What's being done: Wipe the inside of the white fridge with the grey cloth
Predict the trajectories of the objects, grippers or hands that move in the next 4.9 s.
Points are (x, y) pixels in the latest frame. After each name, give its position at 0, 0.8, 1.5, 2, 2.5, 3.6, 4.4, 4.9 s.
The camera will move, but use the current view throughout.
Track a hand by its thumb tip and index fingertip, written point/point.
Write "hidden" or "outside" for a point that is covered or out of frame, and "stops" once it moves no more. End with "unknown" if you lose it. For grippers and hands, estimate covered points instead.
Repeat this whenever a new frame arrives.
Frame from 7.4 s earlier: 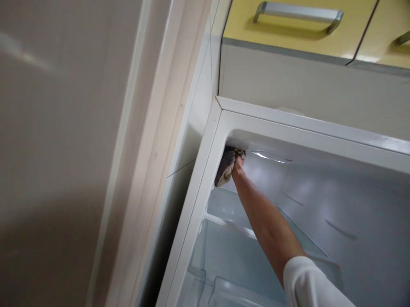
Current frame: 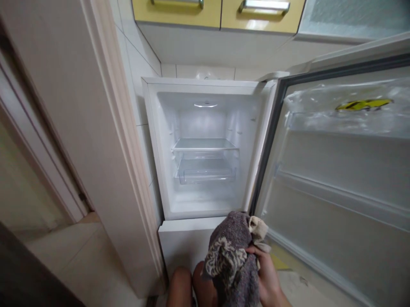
grey cloth: (235, 256) (276, 274) (276, 222) (277, 195) (270, 213) outside outside outside
right hand: (246, 250)/(239, 242) (279, 304)/(277, 263) unknown

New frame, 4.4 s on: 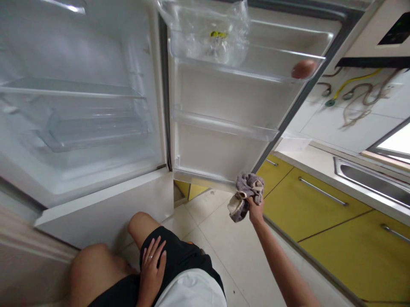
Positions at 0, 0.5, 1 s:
grey cloth: (246, 195) (211, 200) hidden
left hand: (162, 253)/(165, 242) (162, 255)/(166, 243) (155, 258)/(159, 246)
right hand: (247, 194)/(252, 189) (211, 197)/(207, 193) unknown

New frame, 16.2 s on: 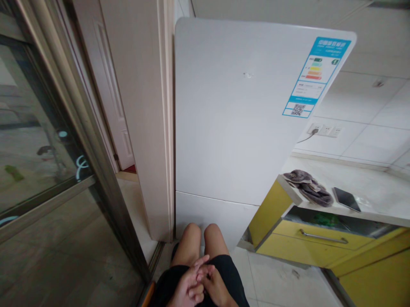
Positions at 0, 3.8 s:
grey cloth: (308, 188) (274, 198)
left hand: (198, 264)/(206, 258) (212, 240)/(211, 242)
right hand: (197, 274)/(196, 280) (285, 211)/(286, 196)

